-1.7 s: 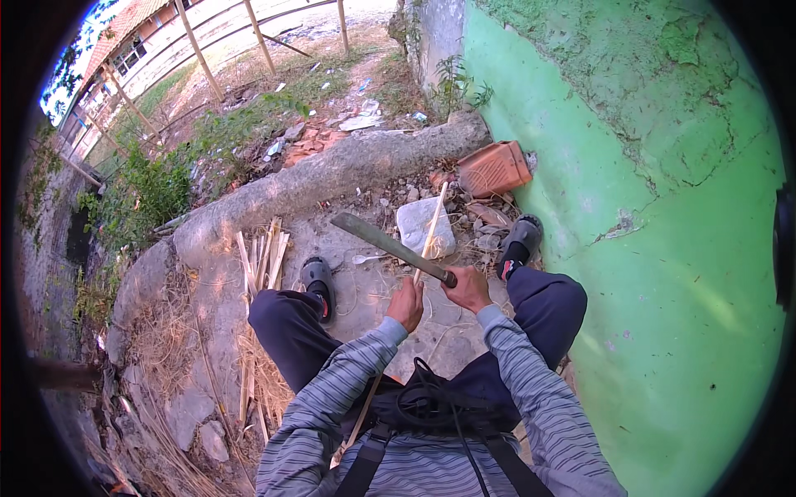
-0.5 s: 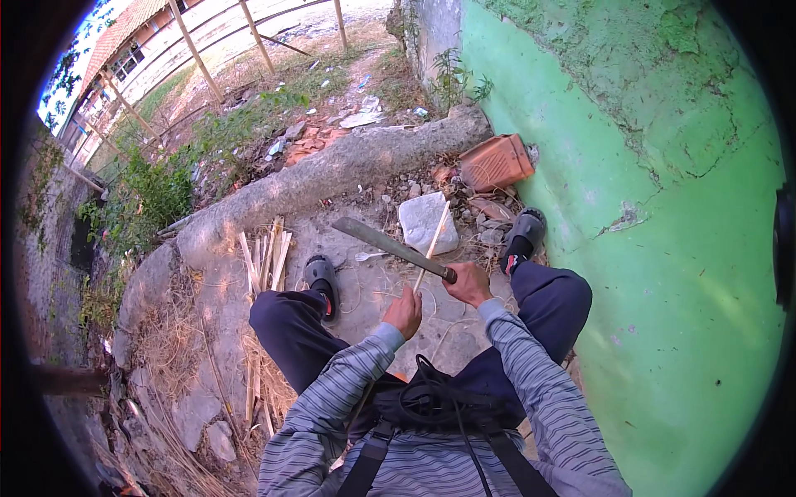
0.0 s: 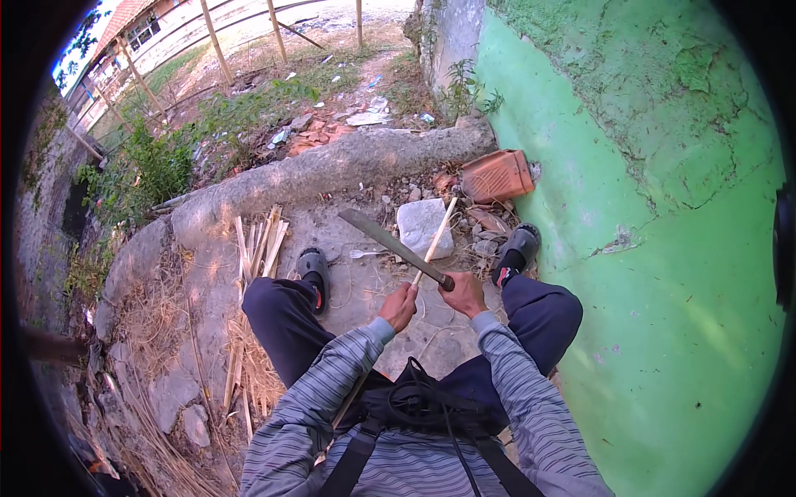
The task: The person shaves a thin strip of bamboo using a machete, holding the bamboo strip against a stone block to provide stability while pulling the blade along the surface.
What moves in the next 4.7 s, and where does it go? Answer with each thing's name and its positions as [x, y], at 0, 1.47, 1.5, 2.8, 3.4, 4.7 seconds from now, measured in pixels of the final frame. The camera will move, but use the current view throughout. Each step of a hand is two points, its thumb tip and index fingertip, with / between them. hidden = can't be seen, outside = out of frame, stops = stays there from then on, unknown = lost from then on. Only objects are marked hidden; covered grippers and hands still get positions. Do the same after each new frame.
machete with dark handle: [400, 250] [413, 237] [418, 232] [421, 241] [401, 252] [396, 249]
thin bamboo strip: [398, 316] [400, 323] [400, 323] [388, 335] [381, 346] [365, 355]
left hand: [416, 286]/[413, 297] [419, 292]/[417, 292] [419, 293]/[417, 294] [413, 307]/[404, 307] [406, 321]/[396, 321] [385, 339]/[375, 339]

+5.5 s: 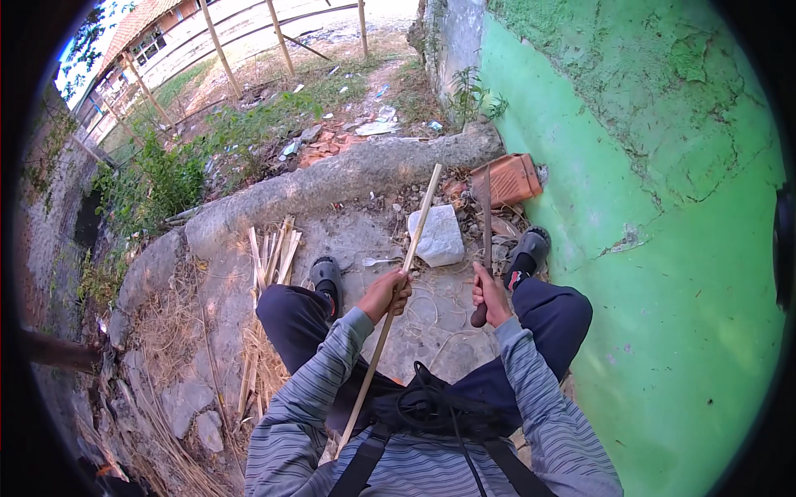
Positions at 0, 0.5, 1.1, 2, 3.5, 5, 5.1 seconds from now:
machete with dark handle: [486, 246] [485, 218] [470, 215] [403, 261] [400, 263] [412, 255] [405, 262]
thin bamboo strip: [392, 311] [407, 313] [415, 324] [402, 330] [402, 337] [397, 343] [397, 344]
left hand: [404, 271]/[409, 284] [425, 280]/[434, 286] [436, 287]/[444, 290] [427, 287]/[424, 294] [436, 285]/[431, 298] [427, 303]/[417, 308] [425, 304]/[416, 310]
right hand: [476, 265]/[476, 281] [467, 250]/[464, 251] [455, 262]/[455, 264] [441, 290]/[454, 286] [438, 294]/[453, 294] [446, 295]/[452, 295] [444, 296]/[451, 297]

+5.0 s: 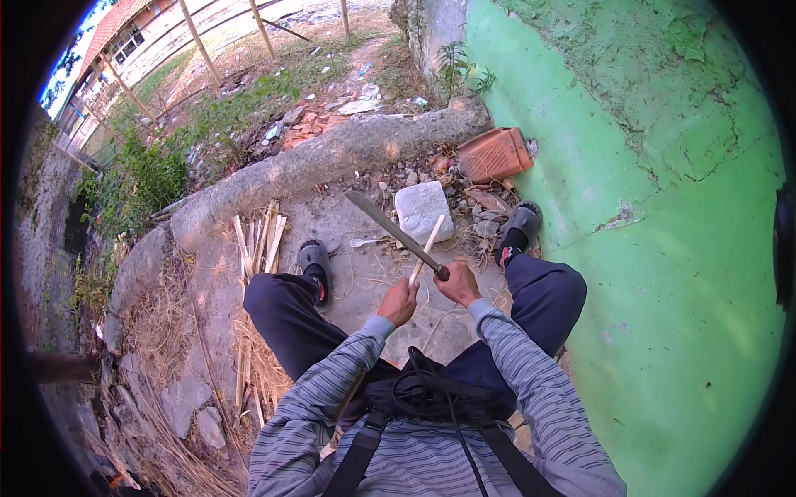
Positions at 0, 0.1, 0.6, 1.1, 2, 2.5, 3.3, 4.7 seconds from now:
machete with dark handle: [400, 235] [394, 243] [395, 241] [394, 242] [391, 245] [394, 249] [421, 235] [442, 228]
thin bamboo strip: [389, 327] [389, 328] [387, 326] [394, 318] [389, 324] [390, 328] [384, 343] [386, 341]
left hand: [418, 284]/[409, 290] [417, 285]/[407, 292] [414, 285]/[406, 293] [414, 278]/[412, 279] [413, 289]/[406, 289] [413, 294]/[407, 293] [410, 312]/[405, 308] [415, 314]/[411, 308]
right hand: [438, 275]/[444, 275] [436, 276]/[443, 277] [433, 282]/[439, 281] [430, 281]/[437, 279] [432, 281]/[436, 282] [434, 283]/[440, 284] [447, 276]/[450, 277] [458, 274]/[463, 276]

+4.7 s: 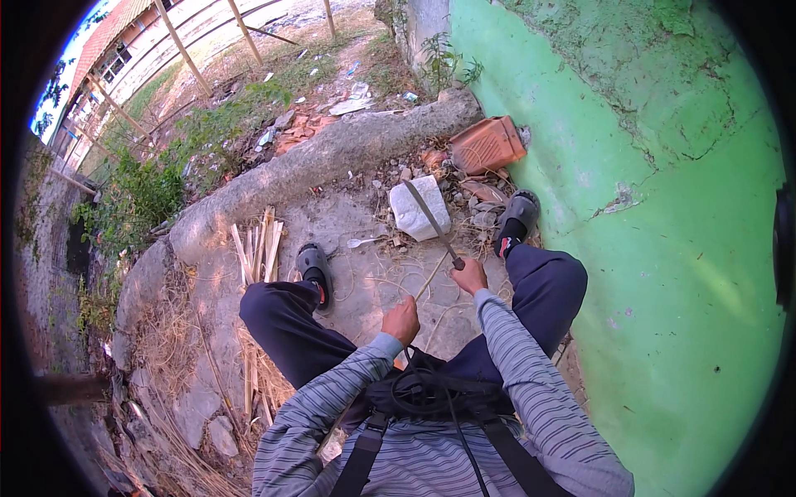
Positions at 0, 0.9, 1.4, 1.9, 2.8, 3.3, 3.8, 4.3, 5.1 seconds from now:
machete with dark handle: [434, 224] [431, 217] [398, 235] [424, 222] [427, 228] [442, 210] [383, 244] [394, 237] [392, 243]
thin bamboo strip: [386, 342] [385, 337] [379, 334] [378, 342] [359, 333] [376, 320] [384, 327] [382, 330] [379, 338]
left hand: [412, 312]/[407, 306] [412, 304]/[406, 301] [409, 297]/[404, 296] [407, 307]/[400, 305] [383, 299]/[375, 298] [404, 273]/[399, 277] [413, 277]/[412, 284] [408, 290]/[401, 290] [403, 301]/[397, 298]
right hand: [454, 268]/[459, 270] [447, 266]/[452, 266] [432, 278]/[438, 278] [445, 266]/[451, 267] [443, 271]/[450, 274] [444, 260]/[449, 265] [424, 278]/[429, 276] [430, 277]/[436, 278] [426, 281]/[434, 282]

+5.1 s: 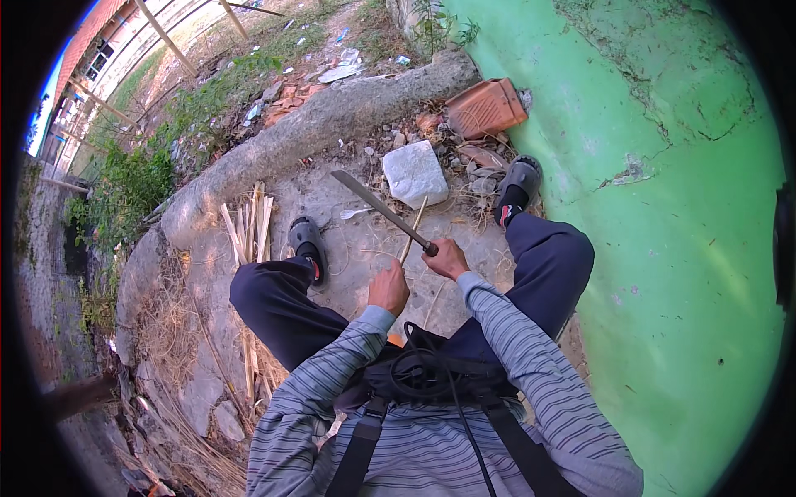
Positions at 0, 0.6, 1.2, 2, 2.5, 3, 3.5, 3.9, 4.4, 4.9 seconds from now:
machete with dark handle: [388, 214] [412, 196] [428, 248] [456, 200] [383, 207] [385, 203] [403, 191] [387, 205] [462, 216] [466, 170]
thin bamboo strip: [377, 316] [370, 327] [385, 284] [378, 287] [381, 292] [381, 298] [383, 306] [376, 316] [384, 295] [392, 299]
left hand: [401, 276]/[395, 273] [392, 297]/[387, 295] [404, 225]/[408, 257] [404, 218]/[401, 244] [417, 247]/[404, 249] [411, 258]/[404, 255] [418, 269]/[403, 271] [417, 279]/[395, 281] [406, 231]/[398, 264] [409, 259]/[419, 271]
right hand: [425, 254]/[433, 254] [436, 243]/[442, 244] [443, 274]/[453, 270] [467, 207]/[454, 235] [422, 243]/[439, 248] [421, 240]/[436, 246] [429, 231]/[441, 242] [422, 238]/[437, 248] [454, 220]/[446, 237] [442, 186]/[432, 190]

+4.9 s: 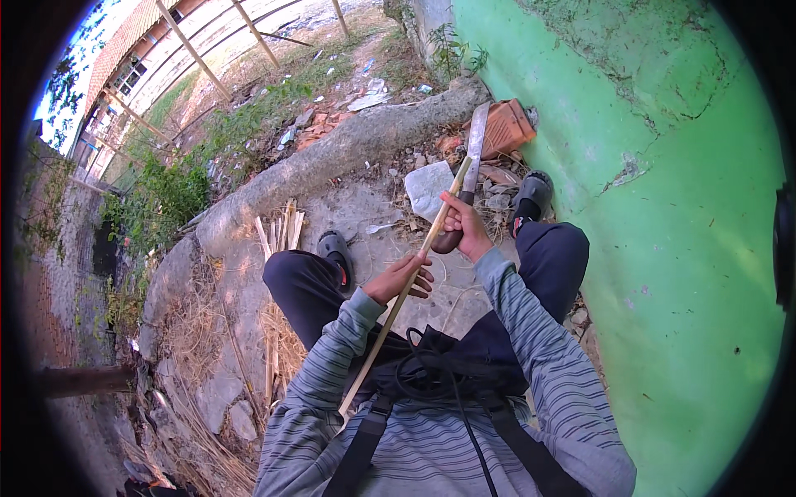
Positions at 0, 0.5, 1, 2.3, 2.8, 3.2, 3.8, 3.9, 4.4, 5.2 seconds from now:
machete with dark handle: [470, 178] [492, 101] [522, 95] [397, 209] [399, 193] [394, 207] [395, 214] [401, 200] [376, 260] [384, 212]
thin bamboo strip: [404, 292] [418, 244] [391, 211] [426, 216] [428, 201] [431, 196] [431, 209] [421, 218] [422, 219] [424, 203]
left hand: [419, 254]/[429, 268] [376, 353]/[366, 333] [334, 322]/[342, 334] [433, 250]/[409, 262] [425, 255]/[402, 269] [430, 271]/[400, 271] [408, 309]/[381, 304] [394, 326]/[367, 323] [397, 325]/[371, 323] [405, 310]/[375, 310]
right hand: [449, 192]/[441, 197] [482, 101]/[473, 110] [501, 107]/[491, 108] [433, 249]/[444, 243] [444, 228]/[447, 222] [435, 246]/[440, 241] [446, 239]/[451, 232] [453, 230]/[458, 224] [438, 257]/[444, 252] [429, 243]/[439, 237]

